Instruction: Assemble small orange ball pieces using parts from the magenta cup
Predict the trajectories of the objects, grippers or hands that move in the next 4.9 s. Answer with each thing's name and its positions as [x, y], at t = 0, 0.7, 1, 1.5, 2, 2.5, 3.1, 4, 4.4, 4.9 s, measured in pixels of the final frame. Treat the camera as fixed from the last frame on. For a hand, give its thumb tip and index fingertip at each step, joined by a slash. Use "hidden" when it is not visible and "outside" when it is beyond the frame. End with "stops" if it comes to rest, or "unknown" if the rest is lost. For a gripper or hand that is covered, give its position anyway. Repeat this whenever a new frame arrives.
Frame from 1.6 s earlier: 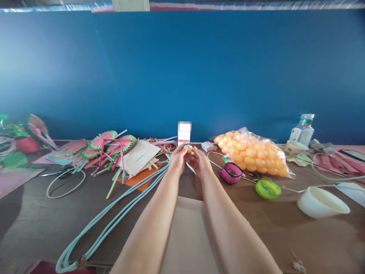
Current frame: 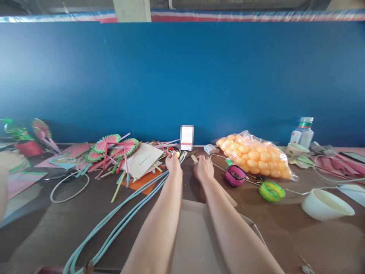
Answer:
right hand: [196, 163]/[197, 159] [196, 156]/[194, 151] stops

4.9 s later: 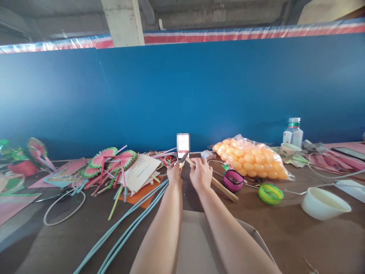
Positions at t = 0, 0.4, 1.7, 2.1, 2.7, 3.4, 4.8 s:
small orange ball: [180, 165] [181, 166] [179, 165] [179, 165] [176, 166] [181, 165] [190, 163]
wooden-handled hammer: [213, 181] [213, 182] [212, 182] [214, 181] [216, 184] [214, 189] [225, 196]
left hand: [177, 161]/[176, 161] [178, 161]/[177, 161] [180, 161]/[177, 162] [179, 161]/[177, 161] [176, 162]/[173, 163] [181, 159]/[180, 160] [190, 157]/[190, 157]
right hand: [193, 166]/[191, 161] [193, 166]/[191, 161] [194, 165]/[193, 162] [196, 165]/[195, 160] [196, 169]/[195, 165] [193, 170]/[191, 167] [192, 158]/[192, 160]

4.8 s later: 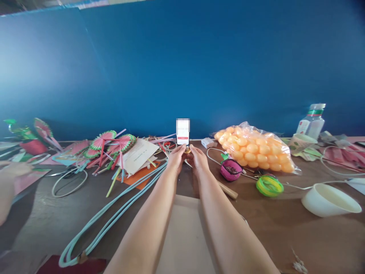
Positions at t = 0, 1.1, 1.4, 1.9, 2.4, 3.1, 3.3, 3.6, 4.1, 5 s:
right hand: [189, 145]/[190, 147] [190, 145]/[191, 147] [190, 144]/[191, 147] [186, 146]/[187, 147] [185, 146]/[186, 147] [186, 146]/[187, 146] [186, 146]/[187, 146] [186, 147]/[188, 148] [194, 141]/[195, 140] [238, 171]/[233, 172]

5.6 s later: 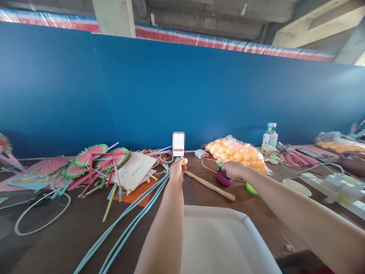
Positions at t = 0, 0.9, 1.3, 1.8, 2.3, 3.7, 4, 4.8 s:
small metal part: hidden [204, 153] [188, 160] [187, 162] [187, 162] hidden hidden hidden
right hand: [231, 177]/[227, 179] [206, 152]/[205, 153] [188, 158]/[189, 157] [186, 159]/[190, 160] stops

